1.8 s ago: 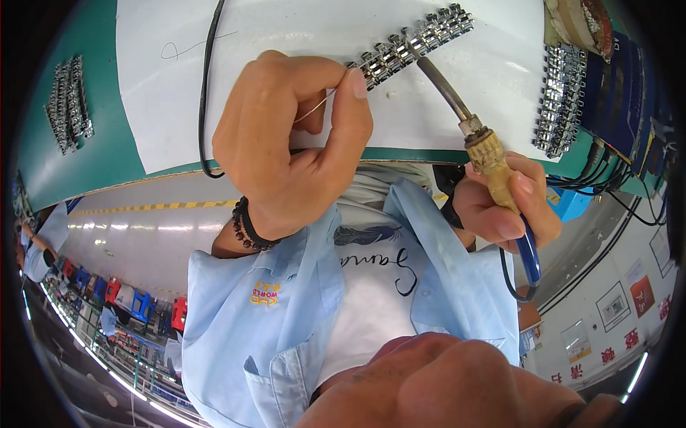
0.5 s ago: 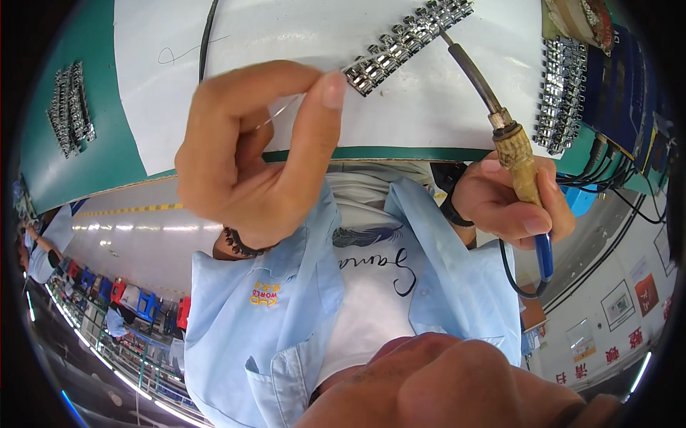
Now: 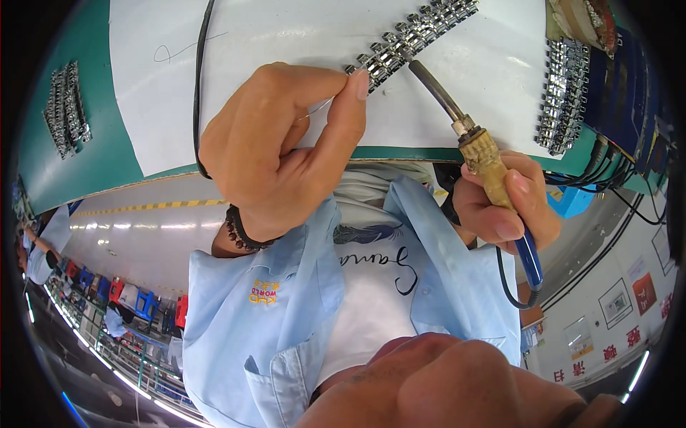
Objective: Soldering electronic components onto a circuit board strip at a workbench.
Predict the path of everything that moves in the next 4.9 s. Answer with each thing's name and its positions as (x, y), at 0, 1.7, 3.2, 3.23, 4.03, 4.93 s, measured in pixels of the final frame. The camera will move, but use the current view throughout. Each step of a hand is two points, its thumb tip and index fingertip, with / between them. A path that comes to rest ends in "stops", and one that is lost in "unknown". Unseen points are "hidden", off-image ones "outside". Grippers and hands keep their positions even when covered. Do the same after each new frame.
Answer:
soldering iron with blue handle: (486, 166) (490, 162) (479, 174) (478, 173) (469, 165) (470, 165)
thin solder wire: (324, 105) (328, 107) (334, 107) (334, 107) (342, 95) (342, 97)
left hand: (358, 77)/(335, 82) (362, 76)/(347, 81) (363, 77)/(344, 89) (363, 77)/(345, 88) (366, 71)/(352, 79) (366, 73)/(353, 80)
right hand: (517, 217)/(526, 171) (508, 234)/(527, 166) (493, 244)/(512, 191) (493, 241)/(514, 190) (477, 201)/(495, 171) (502, 227)/(507, 165)

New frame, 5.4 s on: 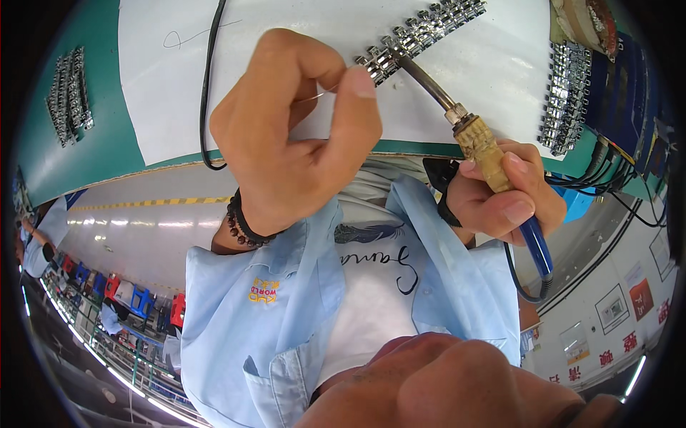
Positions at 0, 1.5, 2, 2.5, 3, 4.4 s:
soldering iron with blue handle: (483, 152) (483, 152) (502, 160) (513, 158) (524, 161) (489, 165)
thin solder wire: (319, 95) (343, 79) (313, 75) (267, 92) hidden hidden
left hand: (362, 67)/(336, 80) (358, 69)/(349, 80) (337, 59)/(321, 63) (306, 62)/(296, 73) (391, 67)/(379, 60) unknown
right hand: (514, 212)/(519, 154) (515, 210)/(520, 151) (533, 230)/(539, 163) (549, 221)/(541, 164) (551, 223)/(558, 167) (577, 246)/(591, 200)

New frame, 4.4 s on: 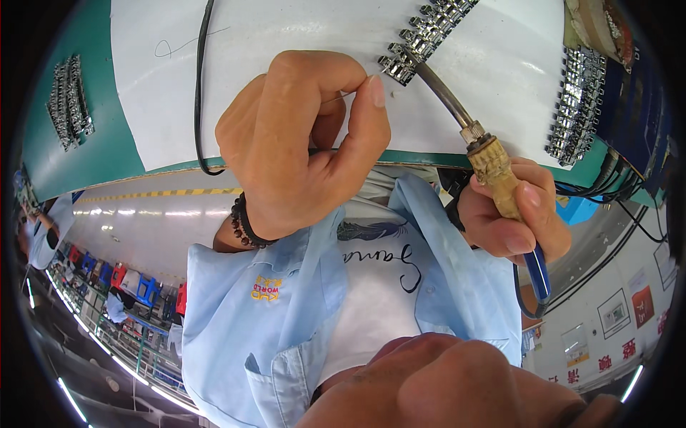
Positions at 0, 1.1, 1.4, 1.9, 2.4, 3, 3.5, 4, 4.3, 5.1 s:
soldering iron with blue handle: (494, 173) (513, 168) (509, 165) (505, 162) (509, 173) (498, 190) (492, 183) (486, 180) (484, 179) (497, 190)
right hand: (578, 263)/(597, 218) (551, 238)/(543, 173) (543, 237)/(538, 170) (536, 230)/(535, 162) (529, 235)/(534, 167) (525, 244)/(524, 216) (515, 244)/(501, 209) (493, 235)/(523, 198) (493, 249)/(515, 194) (509, 276)/(525, 214)

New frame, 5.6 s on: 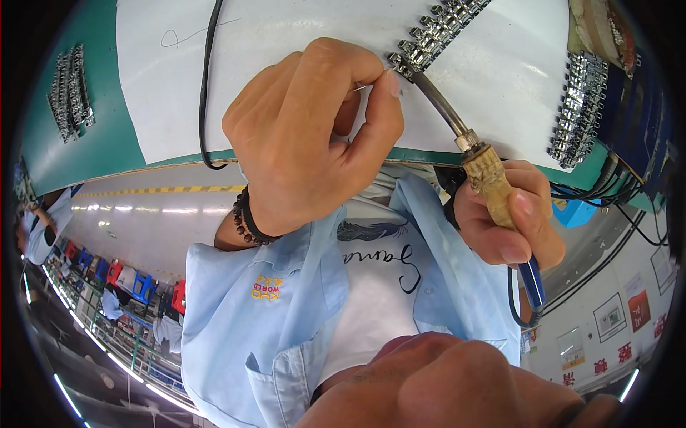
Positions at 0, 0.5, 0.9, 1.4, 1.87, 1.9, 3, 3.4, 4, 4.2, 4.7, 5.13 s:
soldering iron with blue handle: (490, 183) (486, 177) (503, 191) (495, 182) (489, 179) (489, 179) (590, 158) (585, 161) (605, 123) (593, 105) (587, 113) (587, 111)
thin solder wire: (360, 88) (359, 86) (345, 95) (360, 89) (361, 83) (361, 83) (365, 74) (368, 74) (276, 89) (268, 91) (274, 97) (277, 94)
circuit board strip with metal connectors: (438, 31) (438, 31) (438, 31) (438, 31) (438, 31) (438, 31) (438, 29) (444, 23) (392, 66) (386, 74) stops
left hand: (377, 71)/(370, 81) (379, 69)/(365, 79) (376, 73)/(359, 83) (376, 75)/(365, 84) (376, 68)/(369, 79) (377, 68)/(369, 79) (402, 79)/(380, 45) (396, 76)/(378, 43) (304, 86)/(297, 44) (301, 94)/(298, 50) (300, 95)/(300, 49) (302, 93)/(301, 44)
right hand: (504, 264)/(525, 203) (492, 254)/(518, 194) (511, 275)/(530, 209) (525, 254)/(528, 207) (501, 223)/(513, 196) (502, 227)/(512, 194) (573, 224)/(593, 191) (562, 233)/(596, 194) (550, 121)/(571, 113) (515, 96)/(551, 101) (512, 99)/(542, 109) (509, 96)/(538, 105)

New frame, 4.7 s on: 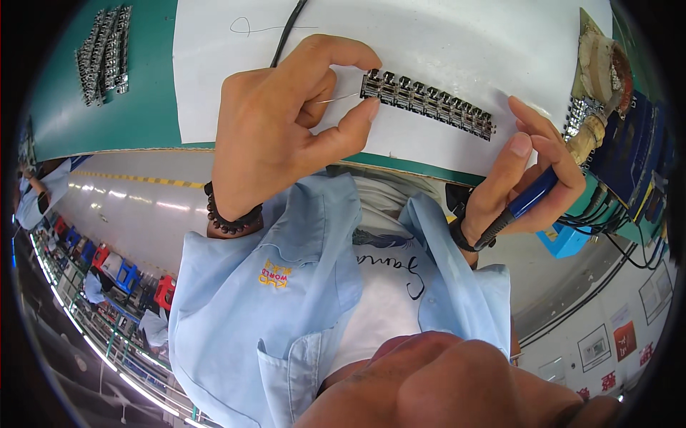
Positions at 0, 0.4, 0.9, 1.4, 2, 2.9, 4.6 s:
soldering iron with blue handle: (581, 146) (581, 144) (582, 145) (580, 144) (587, 162) (588, 165) (590, 173)
circuit board strip with metal connectors: (431, 103) (430, 99) (435, 99) (437, 98) (434, 99) hidden (362, 164)
right hand: (524, 132)/(547, 141) (522, 129)/(544, 138) (520, 128)/(543, 138) (517, 126)/(540, 136) (529, 139)/(550, 150) (526, 142)/(550, 153) (539, 153)/(548, 154)

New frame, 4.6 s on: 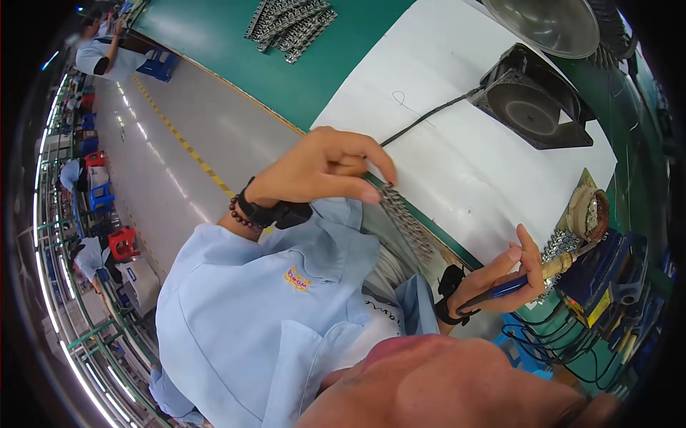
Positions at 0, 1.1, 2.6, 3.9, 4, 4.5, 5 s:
soldering iron with blue handle: (552, 267) (548, 266) (568, 351) (515, 279) (534, 307) (518, 282) (534, 290)
thin solder wire: hidden hidden (493, 297) (474, 204) (467, 191) (474, 256) (453, 209)
circuit board strip with metal connectors: (406, 224) (256, 13) stops
left hand: (373, 188)/(381, 168) (193, 39)/(209, 33) (467, 275)/(450, 279) (461, 199)/(458, 202) (460, 196)/(456, 199) (457, 246)/(459, 244) (444, 209)/(442, 202)
right hand: (520, 250)/(526, 253) (516, 248)/(526, 250) (534, 341)/(541, 338) (476, 260)/(491, 275) (490, 272)/(504, 288) (478, 264)/(500, 263) (502, 267)/(514, 266)

